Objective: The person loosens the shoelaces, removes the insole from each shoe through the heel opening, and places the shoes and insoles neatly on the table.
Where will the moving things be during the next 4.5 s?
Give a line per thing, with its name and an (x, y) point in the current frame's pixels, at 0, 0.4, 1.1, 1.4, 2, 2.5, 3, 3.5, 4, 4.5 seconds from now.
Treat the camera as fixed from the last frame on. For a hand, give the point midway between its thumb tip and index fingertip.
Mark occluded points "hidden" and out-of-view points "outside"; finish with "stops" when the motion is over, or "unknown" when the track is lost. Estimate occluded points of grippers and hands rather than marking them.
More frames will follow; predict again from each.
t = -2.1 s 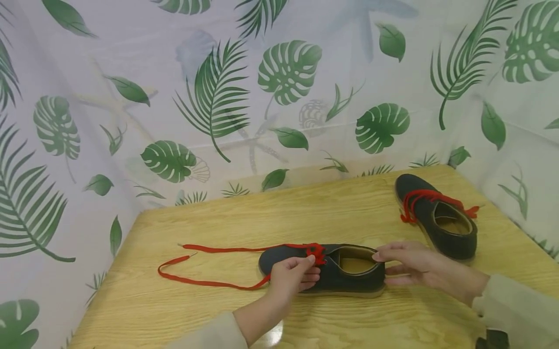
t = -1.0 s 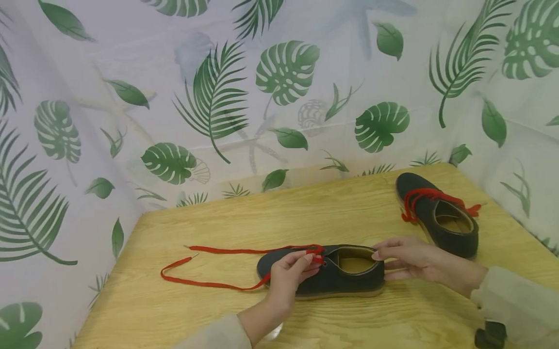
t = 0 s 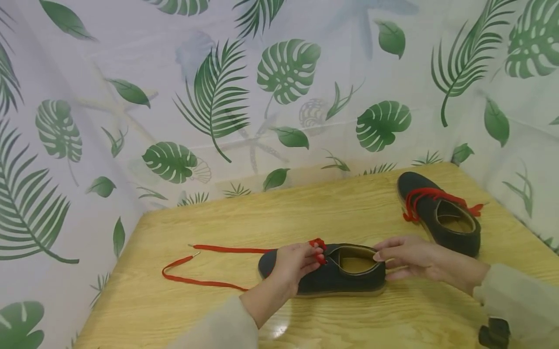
red shoelace: (248, 251) (249, 250) (253, 252) (253, 252) (256, 251) (260, 251) (296, 236) (279, 239) (264, 240) (245, 246)
left hand: (324, 241) (324, 235) (332, 240) (320, 232) (318, 224) (316, 220) (300, 212) (273, 212) (248, 217) (219, 224)

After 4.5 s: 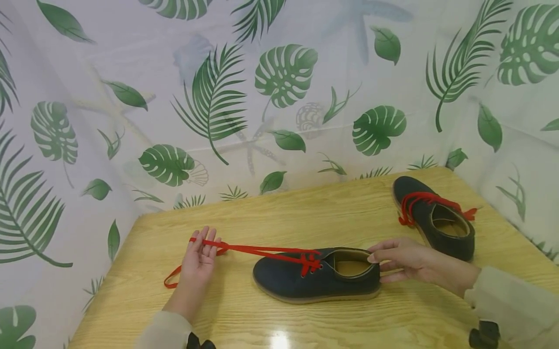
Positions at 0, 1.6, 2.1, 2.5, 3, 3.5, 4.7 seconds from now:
red shoelace: (241, 249) hidden hidden (211, 279) stops

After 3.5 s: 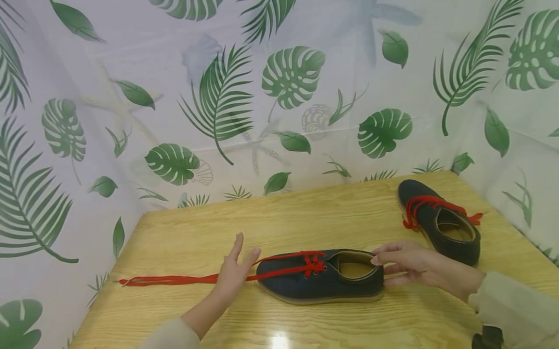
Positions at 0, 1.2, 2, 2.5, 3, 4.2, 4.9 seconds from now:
left hand: (262, 235) (309, 262) stops
right hand: (371, 252) (370, 252) (373, 245) (360, 232) (348, 247) (351, 258) unknown

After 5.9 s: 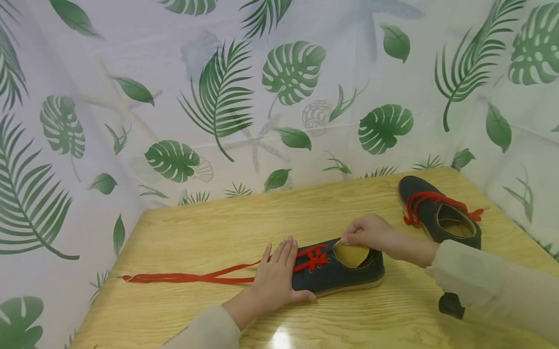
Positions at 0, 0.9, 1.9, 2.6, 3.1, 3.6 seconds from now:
tan insole: (351, 255) (356, 252) (373, 245) (370, 246) stops
right hand: (346, 238) (361, 237) (397, 227) (398, 244) (396, 239) (394, 238)

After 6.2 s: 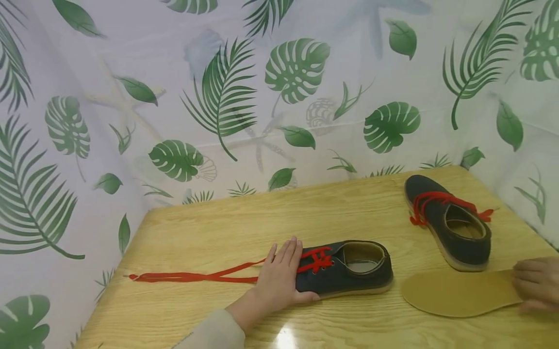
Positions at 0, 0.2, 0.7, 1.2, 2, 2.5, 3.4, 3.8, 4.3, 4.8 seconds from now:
navy shoe with red laces: hidden hidden (329, 271) (329, 270) (329, 270) (329, 270) (327, 271) (324, 271) (320, 267) (316, 263)
right hand: (504, 285) (494, 277) (460, 276) (428, 266) (380, 229) (364, 231) (360, 243) (357, 248) (350, 251) (345, 252)

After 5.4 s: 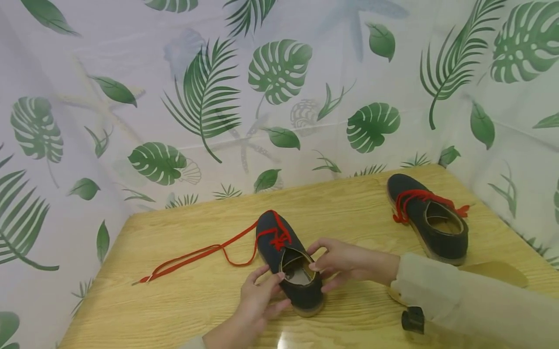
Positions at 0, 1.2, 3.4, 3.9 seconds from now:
navy shoe with red laces: (289, 261) (248, 262) (182, 275) (177, 279)
left hand: (286, 262) (246, 263) (178, 279) (177, 278)
right hand: (314, 253) (275, 255) (207, 275) (203, 275)

